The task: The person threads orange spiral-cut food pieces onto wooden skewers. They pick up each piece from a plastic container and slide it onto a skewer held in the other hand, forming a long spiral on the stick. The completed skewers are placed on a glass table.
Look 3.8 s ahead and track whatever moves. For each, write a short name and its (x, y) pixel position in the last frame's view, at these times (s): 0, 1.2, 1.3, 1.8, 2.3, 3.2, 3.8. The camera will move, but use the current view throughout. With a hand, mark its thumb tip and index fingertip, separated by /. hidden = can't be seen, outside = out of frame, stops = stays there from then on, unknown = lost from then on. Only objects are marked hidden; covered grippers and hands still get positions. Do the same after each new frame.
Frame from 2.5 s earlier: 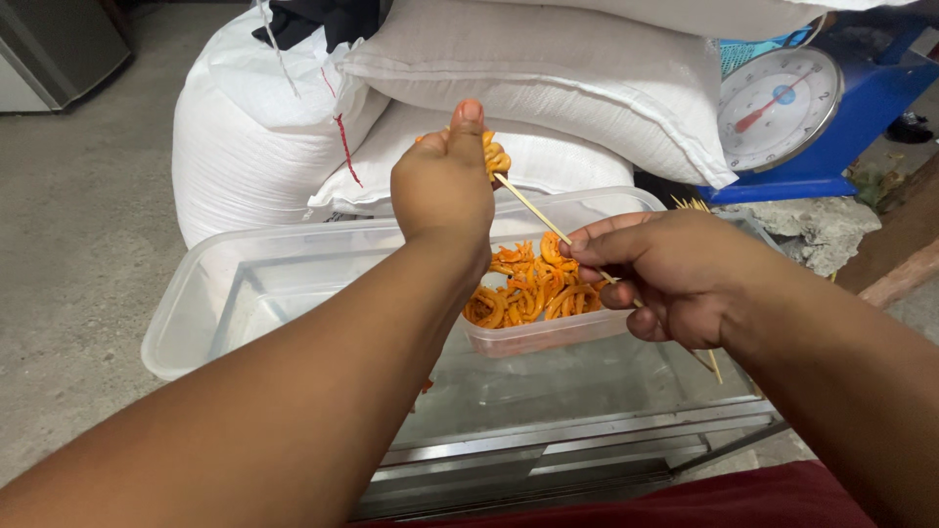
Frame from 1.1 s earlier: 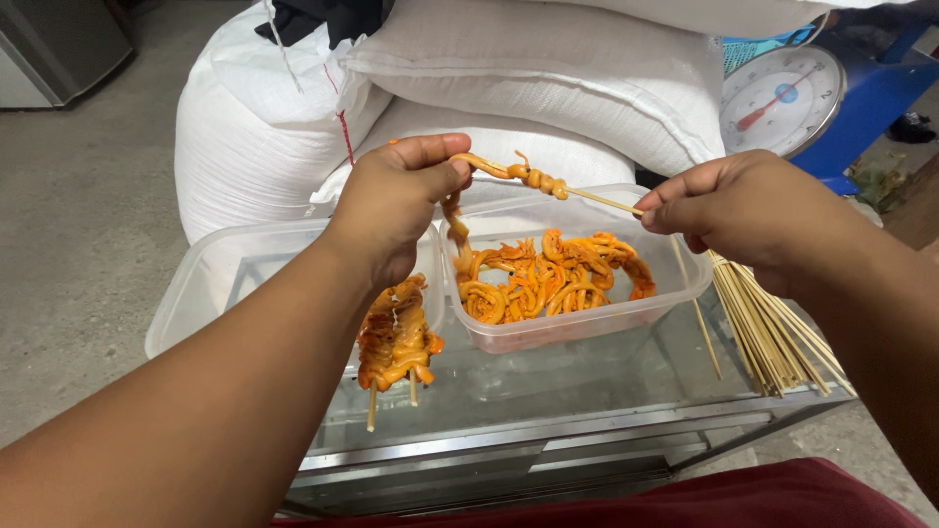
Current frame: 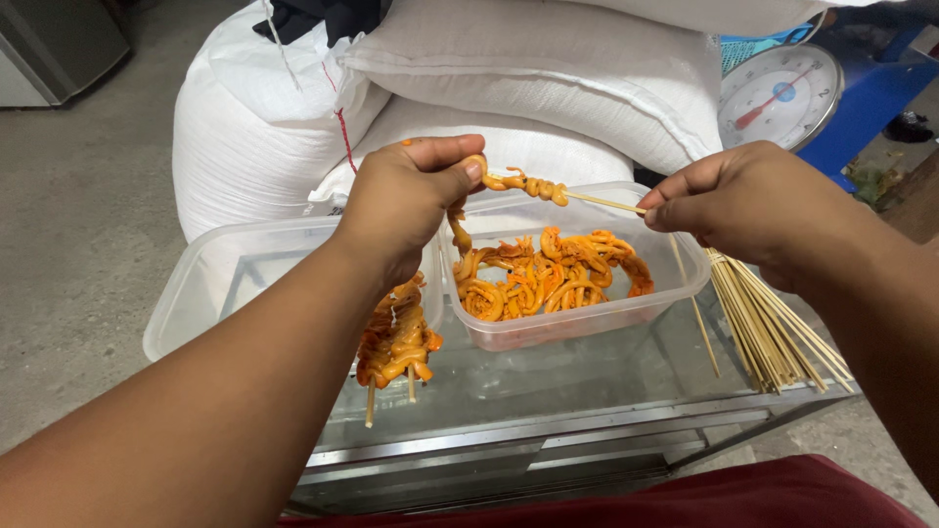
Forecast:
long orange food strip: (491, 179) (510, 176) (510, 175) (522, 148) (504, 175) (507, 169) (504, 166)
left hand: (480, 169)/(483, 146) (498, 164)/(450, 90) (496, 160)/(452, 92) (491, 189)/(497, 188) (467, 167)/(478, 168) (470, 145)/(480, 160) (479, 141)/(483, 158)
right hand: (652, 221)/(650, 222) (633, 219)/(628, 234) (634, 222)/(625, 233) (644, 213)/(642, 215) (653, 227)/(649, 227) (643, 217)/(639, 225) (630, 221)/(626, 226)

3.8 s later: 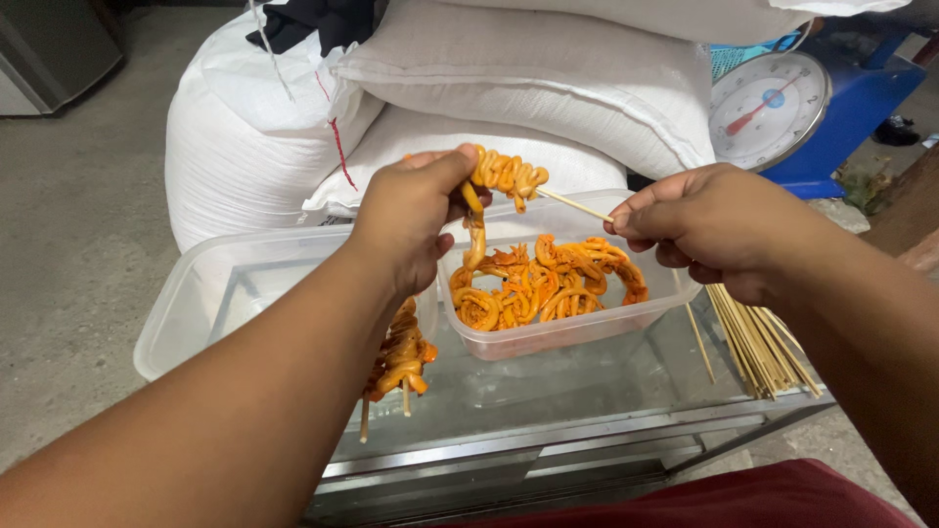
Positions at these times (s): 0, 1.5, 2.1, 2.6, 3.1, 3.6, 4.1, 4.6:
wooden skewer: (599, 216) (580, 213) (578, 212) (581, 212) (591, 207) (601, 213) (596, 211) (588, 206)
long orange food strip: (496, 173) (501, 150) (491, 150) (488, 154) (498, 161) (509, 182) (499, 166) (497, 151)
left hand: (471, 149)/(476, 165) (511, 152)/(498, 151) (444, 140)/(448, 132) (444, 134)/(435, 112) (455, 152)/(455, 136) (462, 173)/(458, 165) (446, 142)/(456, 142) (438, 139)/(451, 140)
right hand: (621, 227)/(617, 232) (598, 228)/(592, 224) (600, 226)/(591, 224) (602, 229)/(593, 224) (613, 223)/(605, 219) (630, 222)/(624, 222) (621, 226)/(611, 225) (613, 221)/(603, 222)

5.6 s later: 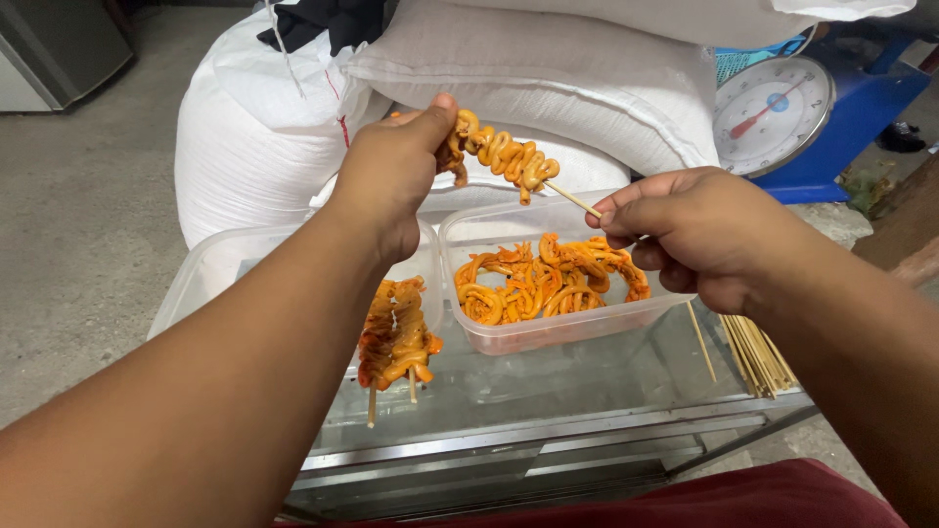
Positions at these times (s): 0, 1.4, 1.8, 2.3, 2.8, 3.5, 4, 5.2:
wooden skewer: (585, 207) (573, 209) (590, 198) (599, 204) (599, 209) (597, 217) (592, 221) (591, 237)
long orange food strip: (499, 151) (510, 156) (517, 143) (512, 164) (514, 186) (513, 183) (516, 186) (529, 183)
left hand: (446, 105)/(457, 125) (476, 113)/(493, 132) (452, 156)/(461, 126) (439, 146)/(448, 131) (454, 179)/(459, 161) (448, 150)/(460, 146) (464, 158)/(476, 153) (481, 128)/(510, 141)
right hand: (609, 222)/(601, 222) (591, 225)/(582, 222) (617, 213)/(607, 212) (630, 218)/(614, 216) (623, 217)/(623, 220) (627, 231)/(616, 231) (619, 235)/(609, 235) (606, 252)/(599, 251)

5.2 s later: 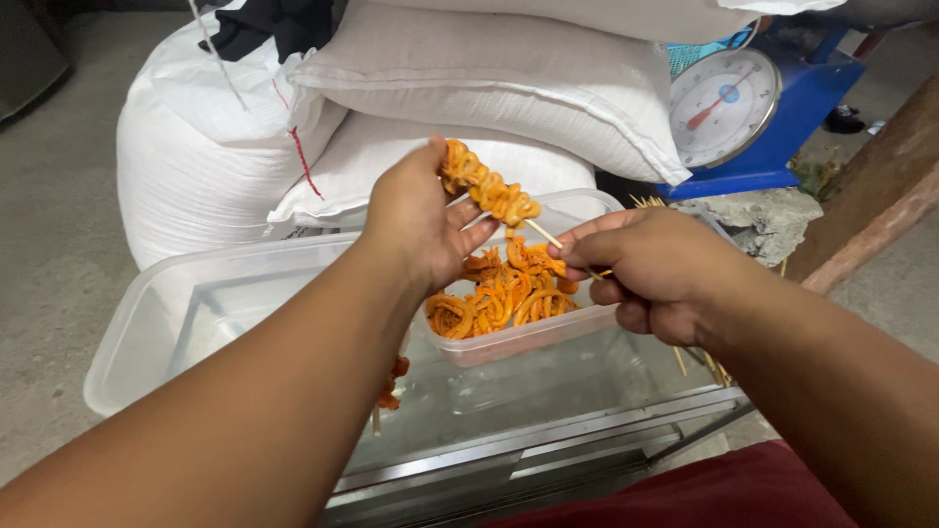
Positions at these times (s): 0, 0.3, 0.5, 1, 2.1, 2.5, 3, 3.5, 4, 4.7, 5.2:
wooden skewer: (552, 239) (540, 253) (528, 255) (522, 264) (452, 188) (456, 167) (460, 165) (450, 160) (445, 160) (451, 163) (467, 151)
long orange food strip: (489, 188) (483, 183) (475, 171) (470, 179) (455, 176) (469, 184) (469, 179) (468, 183) (463, 177) (468, 177) (480, 162)
left hand: (436, 135)/(467, 147) (413, 111)/(460, 138) (397, 100)/(443, 122) (400, 114)/(437, 134) (378, 104)/(424, 133) (464, 119)/(476, 153) (492, 205)/(417, 135) (456, 163)/(366, 134) (438, 139)/(350, 108) (430, 108)/(355, 110) (489, 167)/(386, 144)
right hand: (566, 254)/(560, 252) (546, 266)/(532, 259) (542, 269)/(537, 275) (525, 277)/(529, 295) (503, 258)/(504, 271) (509, 242)/(508, 249) (521, 244)/(513, 253) (520, 247)/(516, 254) (524, 252)/(518, 257) (528, 248)/(522, 253) (541, 240)/(534, 245)

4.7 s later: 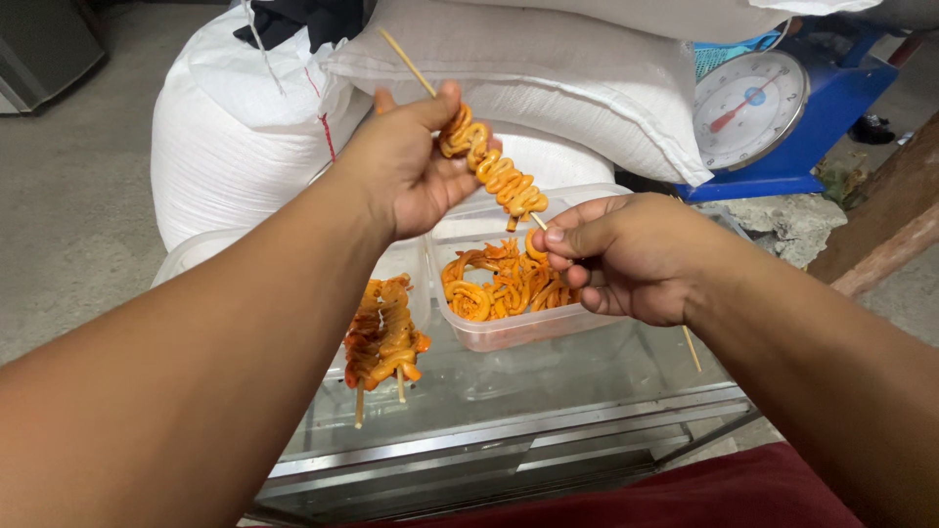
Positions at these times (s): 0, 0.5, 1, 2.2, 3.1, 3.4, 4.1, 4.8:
wooden skewer: (477, 148) (493, 137) (488, 130) (483, 136) (479, 147) (478, 150) (478, 141) (459, 154)
long orange food strip: (491, 164) (505, 149) (503, 148) (501, 159) (500, 173) (498, 174) (501, 164) (486, 166)
left hand: (457, 92)/(381, 94) (514, 153)/(411, 129) (539, 181)/(471, 111) (491, 142)/(388, 123) (467, 129)/(366, 116) (466, 127)/(364, 107) (492, 157)/(391, 144) (520, 189)/(400, 174)
right hand: (551, 236)/(544, 241) (564, 228)/(557, 234) (560, 221)/(551, 228) (559, 226)/(552, 234) (563, 242)/(556, 249) (564, 246)/(558, 253) (558, 232)/(559, 236) (566, 228)/(573, 221)

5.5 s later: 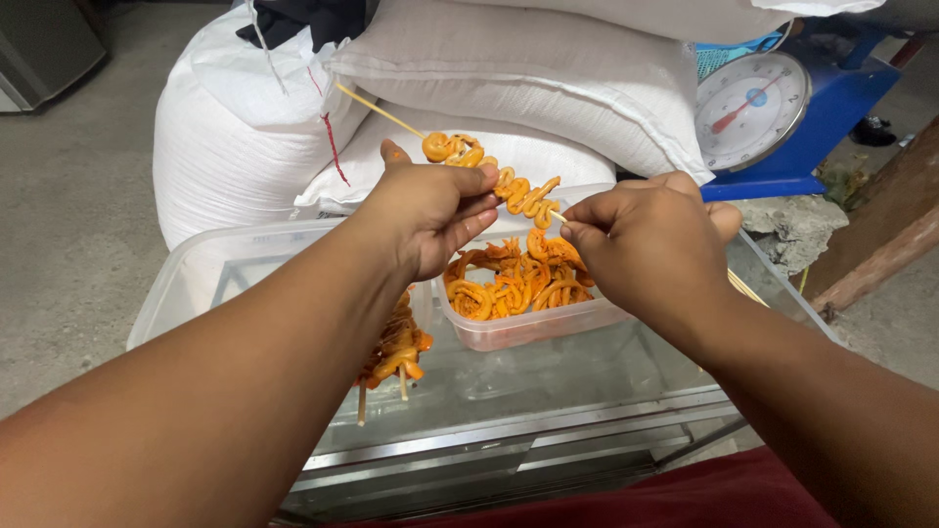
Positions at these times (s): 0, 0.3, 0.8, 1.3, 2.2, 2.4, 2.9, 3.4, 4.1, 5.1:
wooden skewer: (462, 158) (463, 160) (462, 162) (460, 161) (458, 159) (458, 156) (458, 160) (456, 166) (463, 171) (509, 157)
long orange food strip: (491, 176) (493, 177) (496, 181) (489, 170) (492, 175) (489, 169) (488, 168) (480, 175) (490, 183) (538, 176)
left hand: (486, 173)/(373, 159) (471, 156)/(354, 145) (455, 137)/(435, 139) (515, 181)/(417, 166) (492, 148)/(487, 161) (545, 182)/(525, 184) (522, 179)/(520, 185) (524, 205)/(443, 174) (542, 212)/(446, 174) (494, 308)/(539, 327)
right hand: (570, 230)/(571, 226) (574, 231)/(575, 228) (576, 229)/(577, 227) (572, 226)/(575, 225) (575, 224)/(577, 225) (571, 220)/(576, 220) (570, 220)/(576, 220) (578, 194)/(575, 180) (565, 242)/(569, 233) (607, 231)/(611, 227)

